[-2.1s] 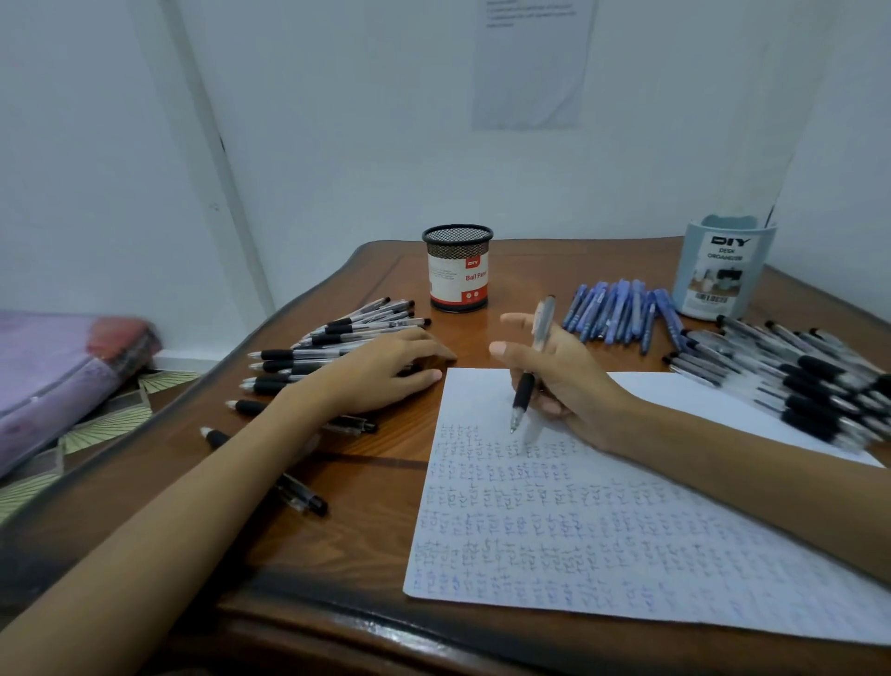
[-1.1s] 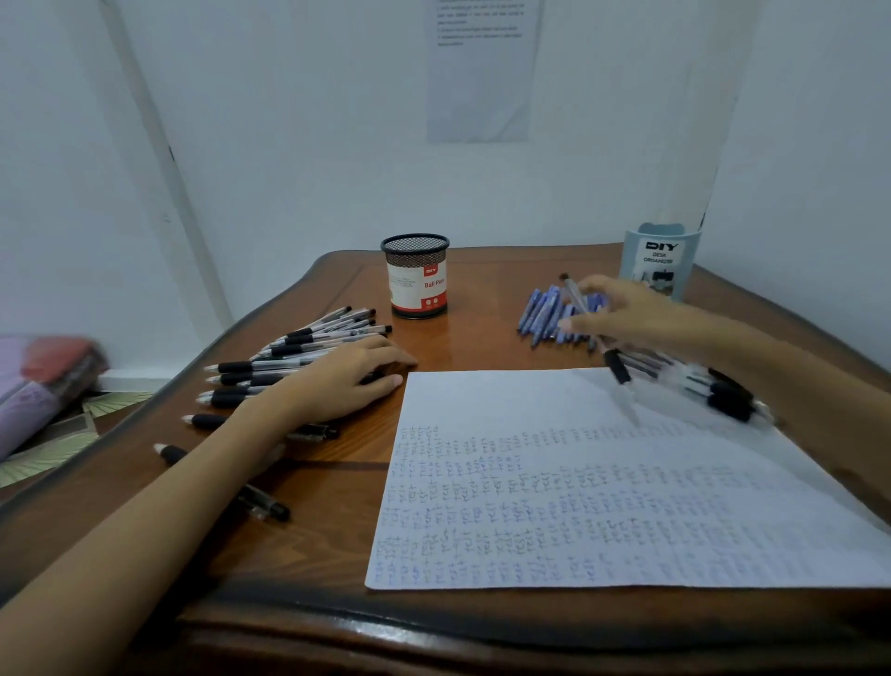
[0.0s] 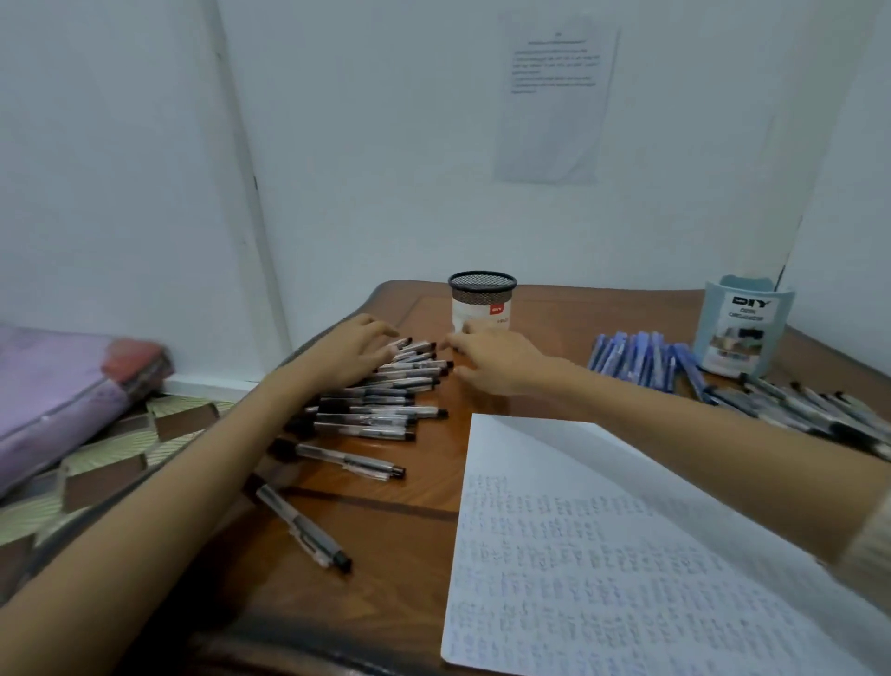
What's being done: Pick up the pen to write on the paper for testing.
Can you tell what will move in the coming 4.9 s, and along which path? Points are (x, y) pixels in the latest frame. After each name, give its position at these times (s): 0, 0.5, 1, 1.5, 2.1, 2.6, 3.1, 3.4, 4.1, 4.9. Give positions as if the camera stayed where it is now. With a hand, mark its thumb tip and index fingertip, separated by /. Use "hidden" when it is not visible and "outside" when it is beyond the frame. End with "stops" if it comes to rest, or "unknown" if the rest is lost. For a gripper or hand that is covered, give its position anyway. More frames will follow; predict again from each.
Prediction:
clear pen with black grip: hidden (425, 365) (496, 341) (563, 377) (589, 434) (586, 420) (550, 406) (546, 396) (555, 391) (556, 391)
left hand: (399, 348)/(401, 332) (414, 369)/(418, 357) (432, 364)/(433, 320) (440, 388)/(449, 361) (444, 391)/(462, 371) (451, 393)/(471, 375) (451, 392)/(472, 380) (455, 393)/(476, 386) stops
right hand: (452, 357)/(441, 338) (438, 365)/(433, 357) (530, 338)/(525, 343) (607, 348)/(590, 358) (573, 393)/(572, 374) (562, 367)/(551, 355) (532, 379)/(528, 375) (515, 374)/(493, 375) (495, 420)/(536, 439) (493, 426)/(531, 442)

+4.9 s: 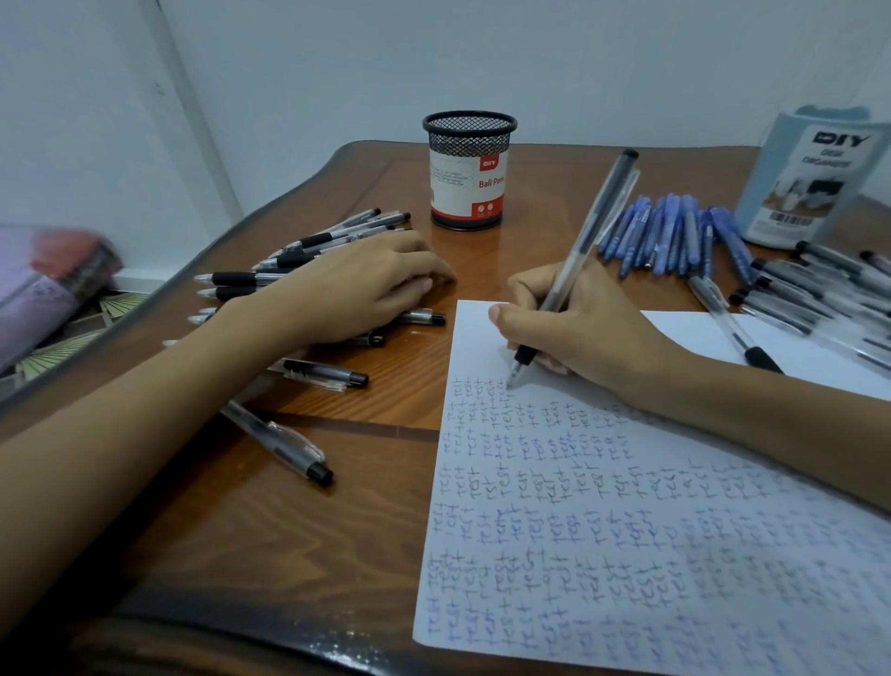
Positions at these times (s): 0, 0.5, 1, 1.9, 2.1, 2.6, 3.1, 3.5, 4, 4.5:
clear pen with black grip: (574, 265) (581, 261) (593, 252) (560, 305) (674, 283) (873, 270) (791, 352) stops
right hand: (485, 316)/(537, 336) (489, 305)/(538, 331) (497, 236)/(528, 327) (504, 243)/(510, 282) (599, 246)/(626, 270) (824, 263)/(853, 238) (742, 235)/(749, 225) (407, 199)/(395, 199) (363, 212)/(349, 220) (354, 223)/(357, 225)

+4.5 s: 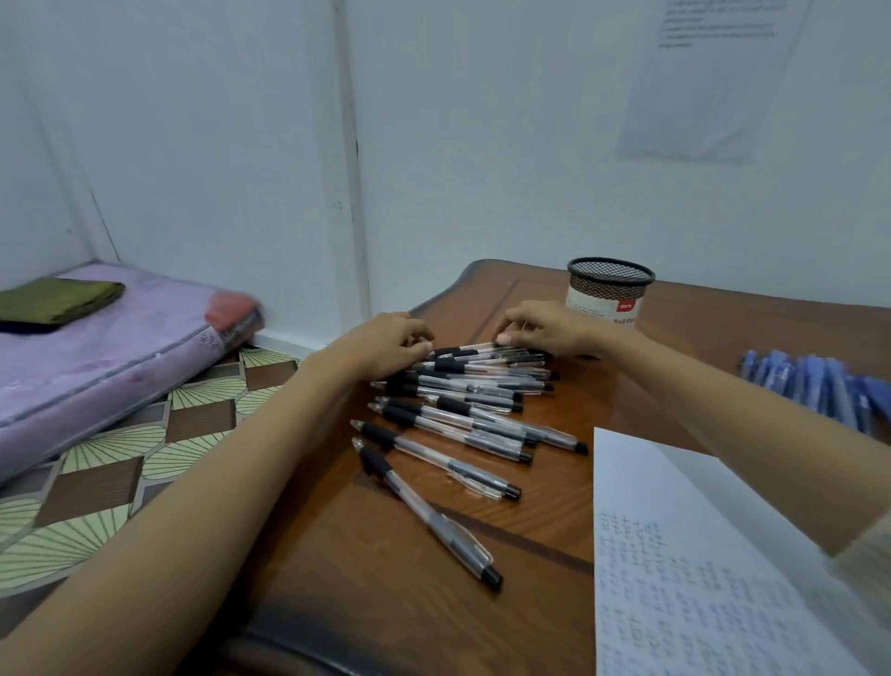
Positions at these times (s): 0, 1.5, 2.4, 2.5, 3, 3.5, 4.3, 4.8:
clear pen with black grip: (471, 350) (670, 345) (741, 436) (746, 435) (752, 420) (756, 407) (793, 418) (726, 512)
white sheet of paper with handwriting: (731, 571) (731, 571) (731, 571) (731, 571) (778, 620) (788, 626) (808, 626) (842, 650)
left hand: (433, 341)/(434, 337) (508, 383)/(506, 355) (587, 377)/(573, 359) (589, 376)/(573, 354) (613, 393)/(593, 377) (680, 382)/(634, 369) (648, 448)/(674, 399) (613, 389)/(610, 372)
right hand: (495, 338)/(494, 339) (741, 352)/(719, 356) (794, 357)/(779, 400) (782, 360)/(786, 399) (798, 361)/(794, 367) (752, 396)/(778, 373) (778, 393)/(777, 345) (689, 564)/(619, 473)

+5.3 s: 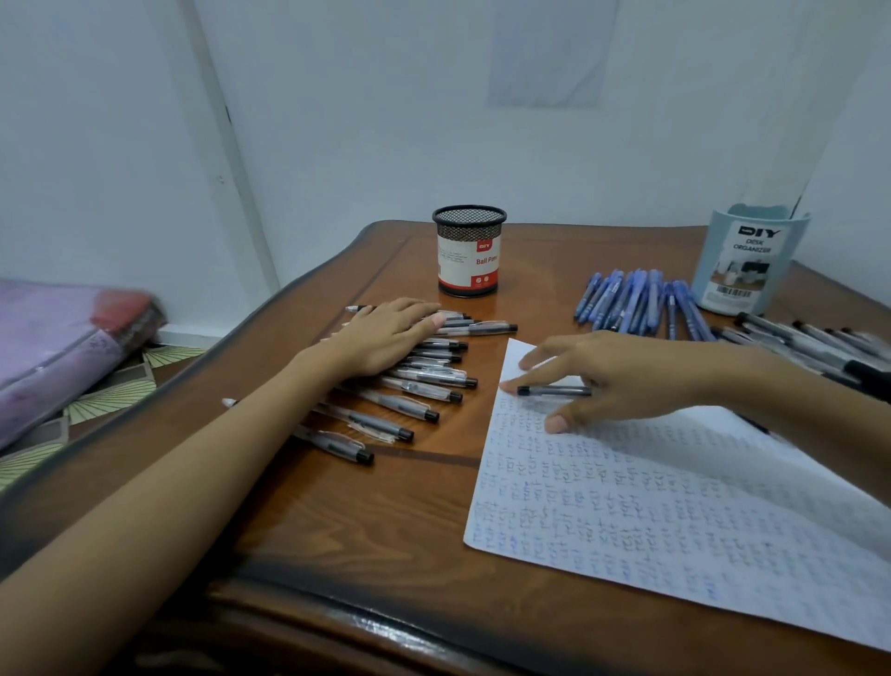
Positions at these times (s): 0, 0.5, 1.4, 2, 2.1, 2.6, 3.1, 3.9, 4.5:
clear pen with black grip: (560, 390) (493, 389) (603, 406) (564, 374) (564, 314) (533, 315) (546, 329) stops
white sheet of paper with handwriting: (668, 477) (606, 482) (608, 491) stops
left hand: (441, 314)/(441, 304) (445, 310)/(444, 307) (449, 315)/(445, 308) (448, 317)/(437, 313) (450, 316)/(437, 315) (464, 317)/(463, 305) stops
right hand: (531, 423)/(493, 379) (445, 436)/(450, 365) (495, 325)/(507, 336) (546, 379)/(562, 393) (523, 335)/(545, 346) (488, 291)/(486, 345) (467, 356)/(505, 375) (476, 367)/(517, 381) (482, 363)/(519, 378)

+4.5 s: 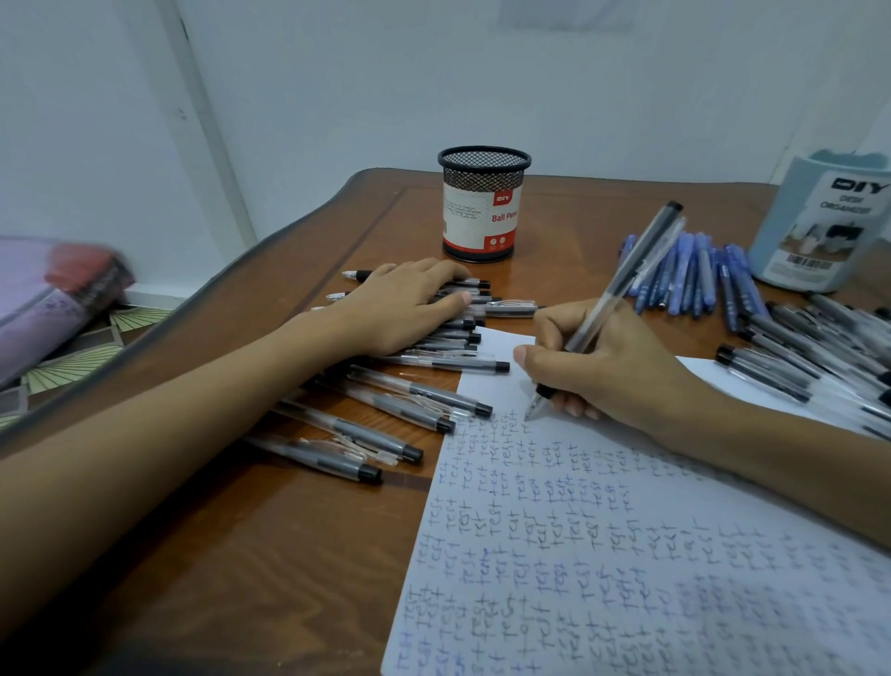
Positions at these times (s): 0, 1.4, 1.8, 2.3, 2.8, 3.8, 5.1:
clear pen with black grip: (606, 309) (593, 318) (579, 318) (647, 374) (769, 368) hidden hidden
clear pen with black grip: (497, 308) (497, 308) (497, 308) (497, 308) (497, 308) (489, 309) (616, 291)
left hand: (471, 289)/(473, 271) (470, 289)/(473, 274) (469, 290)/(472, 275) (474, 291)/(474, 277) (471, 292)/(472, 281) (431, 268)/(435, 262) (474, 295)/(481, 280)
right hand: (508, 352)/(560, 376) (558, 252)/(519, 285) (562, 284)/(551, 299) (641, 388)/(637, 347) (749, 374)/(770, 353) (522, 307)/(525, 286) (589, 237)/(583, 187)

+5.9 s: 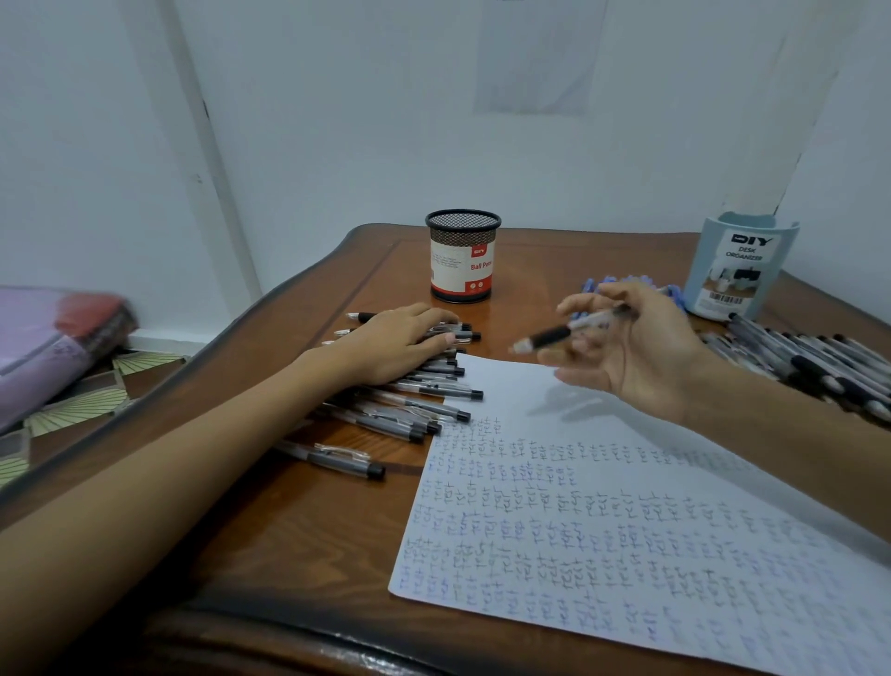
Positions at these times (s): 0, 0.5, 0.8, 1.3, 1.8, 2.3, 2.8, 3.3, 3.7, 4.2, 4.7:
clear pen with black grip: (574, 328) (582, 338) (570, 352) (574, 350) (574, 349) (580, 343) (578, 343) (568, 353) (571, 387) (561, 377) (759, 313)
right hand: (588, 289)/(559, 317) (503, 360)/(548, 372) (495, 371)/(544, 389) (505, 374)/(548, 386) (501, 370)/(546, 385) (506, 364)/(548, 381) (504, 365)/(544, 381) (517, 320)/(501, 313) (514, 317)/(498, 328) (511, 334)/(494, 311) (739, 319)/(740, 287)

